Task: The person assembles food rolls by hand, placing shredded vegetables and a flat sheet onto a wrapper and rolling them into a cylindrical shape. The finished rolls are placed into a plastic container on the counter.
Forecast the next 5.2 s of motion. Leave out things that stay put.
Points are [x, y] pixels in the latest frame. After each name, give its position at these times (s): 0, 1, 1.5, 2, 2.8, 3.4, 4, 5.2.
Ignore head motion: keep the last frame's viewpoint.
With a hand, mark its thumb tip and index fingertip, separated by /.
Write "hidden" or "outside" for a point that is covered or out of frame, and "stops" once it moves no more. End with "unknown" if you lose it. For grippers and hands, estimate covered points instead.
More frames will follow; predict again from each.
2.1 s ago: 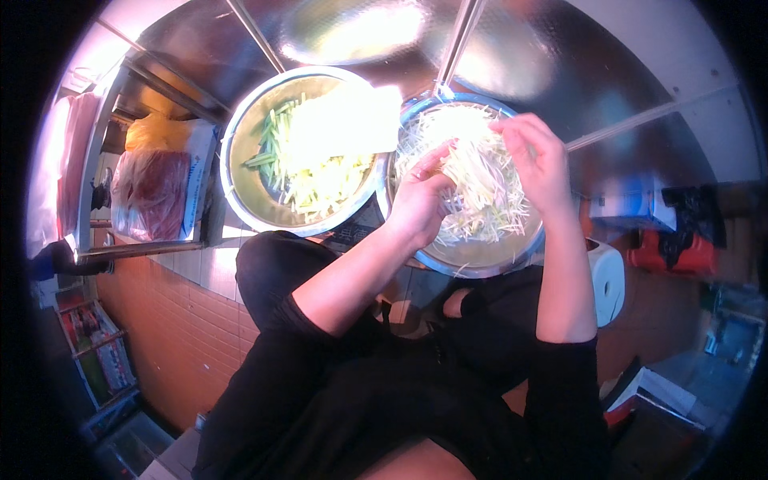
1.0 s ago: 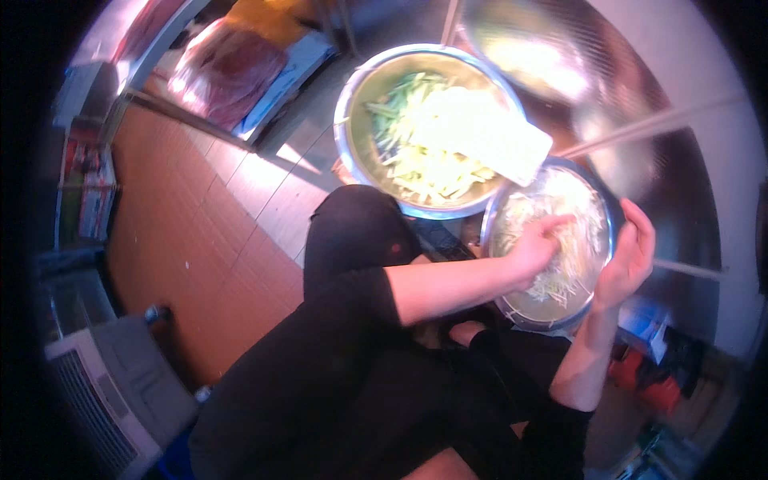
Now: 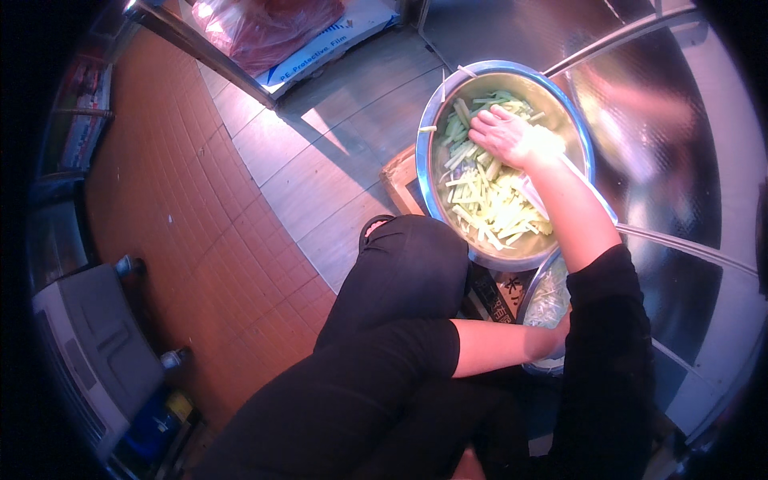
clear plastic clamshell box: [554, 298] [588, 295] [583, 298] [582, 334] [592, 321] [594, 329] [593, 329] [601, 332]
bunch of shredded white scallion: hidden [586, 302] [588, 326] [588, 349] [604, 330] [603, 335] [602, 340] hidden
handful of cucumber sticks: [490, 150] [610, 293] [587, 297] [582, 332] [591, 319] [593, 327] [591, 327] [596, 323]
left hand: [609, 323]/[614, 315] [595, 259]/[605, 270] [590, 271]/[599, 275] [597, 334]/[600, 317] [599, 321]/[603, 292] [601, 338]/[610, 303] [600, 339]/[610, 306] [600, 338]/[604, 303]
right hand: [492, 141]/[477, 133] [593, 304]/[618, 288] [567, 310]/[611, 300] [601, 316]/[602, 287] [559, 344]/[584, 346] [599, 349]/[608, 350] [567, 369]/[633, 326] [572, 361]/[625, 336]

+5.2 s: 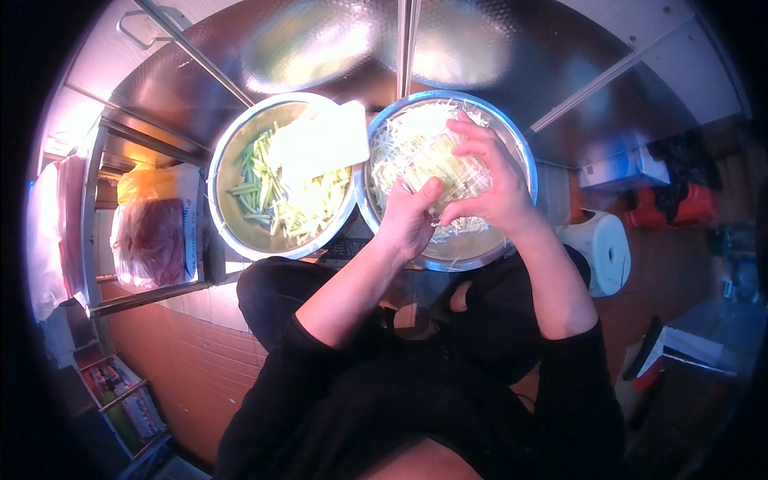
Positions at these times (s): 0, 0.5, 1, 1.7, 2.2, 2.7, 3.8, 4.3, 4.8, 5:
clear plastic clamshell box: [442, 174] [457, 185] [445, 176] [436, 169] [448, 168] [436, 180] [415, 170] [409, 161] [423, 178] [432, 184]
handful of cucumber sticks: [438, 172] [452, 185] [440, 176] [429, 170] [448, 170] [433, 178] [409, 171] [401, 164] [413, 176] [425, 183]
left hand: [442, 179]/[438, 147] [443, 198]/[449, 152] [422, 190]/[442, 152] [455, 195]/[447, 152] [457, 182]/[447, 146] [458, 183]/[449, 156] [431, 190]/[432, 171] [403, 174]/[410, 160] [430, 188]/[435, 167] [432, 196]/[441, 173]
right hand: [446, 228]/[460, 144] [485, 129]/[473, 132] [480, 145]/[477, 125] [468, 191]/[453, 136] [485, 137]/[478, 120] [485, 142]/[453, 108] [443, 195]/[422, 149] [444, 135]/[439, 115] [441, 169]/[430, 165] [450, 177]/[443, 171]

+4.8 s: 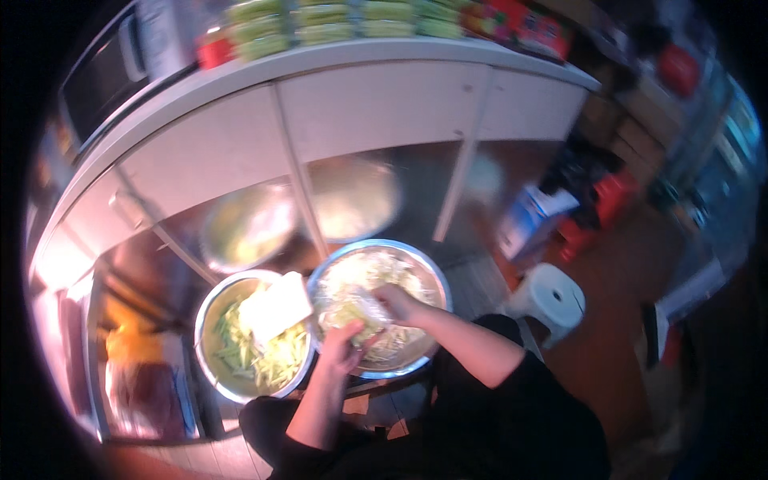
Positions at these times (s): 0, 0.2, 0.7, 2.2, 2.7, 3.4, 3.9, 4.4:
clear plastic clamshell box: [354, 316] [361, 318] [353, 308] outside hidden hidden hidden hidden
handful of cucumber sticks: [347, 317] [357, 319] [348, 308] outside hidden hidden hidden hidden
clear plastic clamshell box: hidden hidden hidden hidden hidden [302, 309] [313, 311] [325, 314]
left hand: [358, 321]/[361, 305] [360, 325]/[364, 308] [355, 311]/[329, 281] [348, 308]/[347, 304] [350, 316]/[357, 315] [342, 342]/[351, 343] [299, 306]/[312, 293] [325, 310]/[326, 299]
right hand: [365, 305]/[357, 305] [374, 308]/[368, 305] [384, 298]/[376, 296] outside [363, 66]/[349, 54] [310, 296]/[310, 295] [343, 313]/[340, 310] [349, 326]/[348, 331]

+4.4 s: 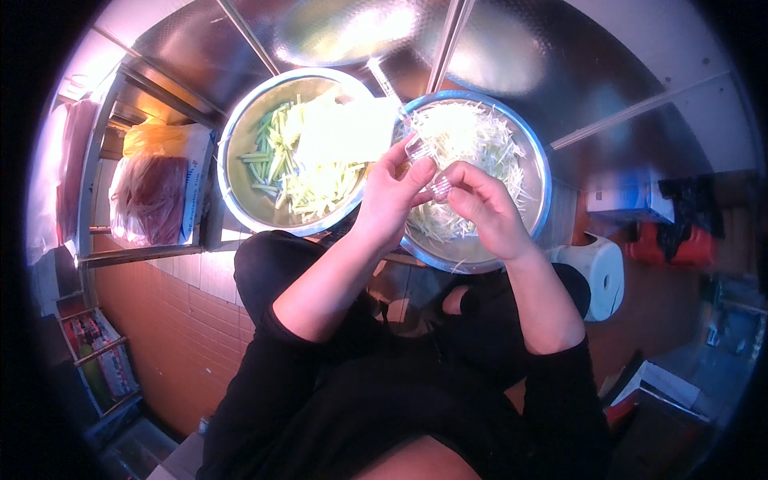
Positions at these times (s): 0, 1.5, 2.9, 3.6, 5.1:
clear plastic clamshell box: [420, 158] [274, 104] [368, 130] [395, 137] [437, 163]
bunch of shredded white scallion: hidden hidden [495, 193] [494, 189] [449, 166]
left hand: [427, 156]/[422, 138] [267, 118]/[265, 79] [375, 135]/[376, 98] [407, 147]/[393, 109] [434, 176]/[424, 137]
right hand: [449, 194]/[441, 197] [450, 155]/[466, 103] [491, 221]/[496, 189] [497, 208]/[504, 183] [484, 175]/[485, 159]

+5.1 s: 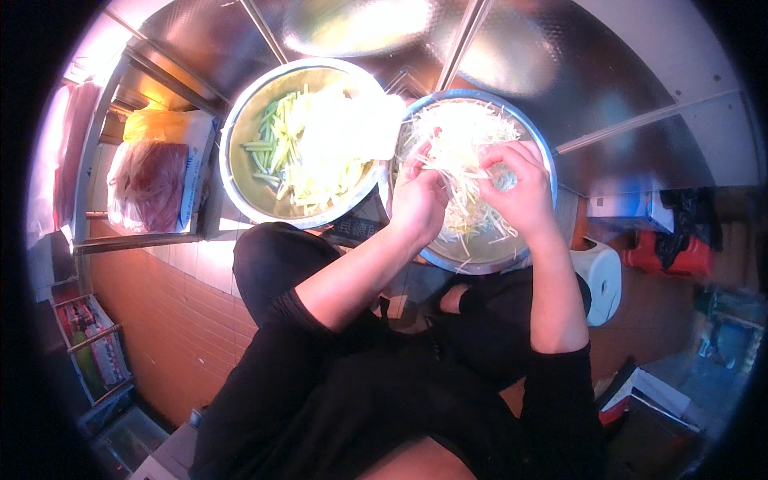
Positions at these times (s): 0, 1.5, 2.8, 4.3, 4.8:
clear plastic clamshell box: [446, 162] [465, 176] [457, 224] [469, 180] [477, 167]
bunch of shredded white scallion: [458, 166] [475, 179] [472, 225] [478, 181] [483, 167]
left hand: [443, 175]/[435, 134] [459, 187]/[455, 146] [440, 251]/[402, 167] [463, 193]/[466, 152] [474, 187]/[469, 147]
right hand: [494, 177]/[496, 160] [487, 157]/[486, 138] [513, 317]/[620, 222] [486, 136]/[493, 140] [506, 163]/[509, 160]

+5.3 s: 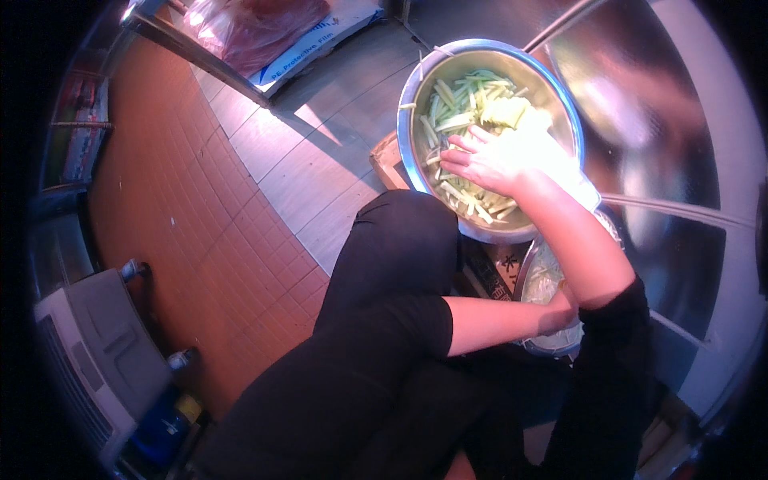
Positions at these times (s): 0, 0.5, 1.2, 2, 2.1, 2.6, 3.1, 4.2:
clear plastic clamshell box: [552, 286] [551, 284] [575, 261] [583, 283] [580, 285] [570, 284] [575, 276] [588, 294]
bunch of shredded white scallion: [547, 282] [546, 282] [576, 275] hidden hidden hidden hidden hidden
handful of cucumber sticks: hidden [463, 162] [618, 258] [585, 285] [583, 287] [578, 288] [577, 275] [586, 295]
left hand: [595, 284]/[602, 278] [604, 293]/[612, 287] [585, 268]/[591, 255] [596, 281]/[597, 261] [593, 291]/[596, 268] [583, 251]/[589, 262] [593, 259]/[592, 247] [596, 256]/[596, 247]
right hand: [474, 171]/[450, 163] [470, 168]/[455, 161] [591, 266]/[606, 241] [557, 317]/[621, 280] [555, 317]/[614, 272] [555, 320]/[612, 278] [568, 310]/[600, 299] [566, 325]/[624, 275]

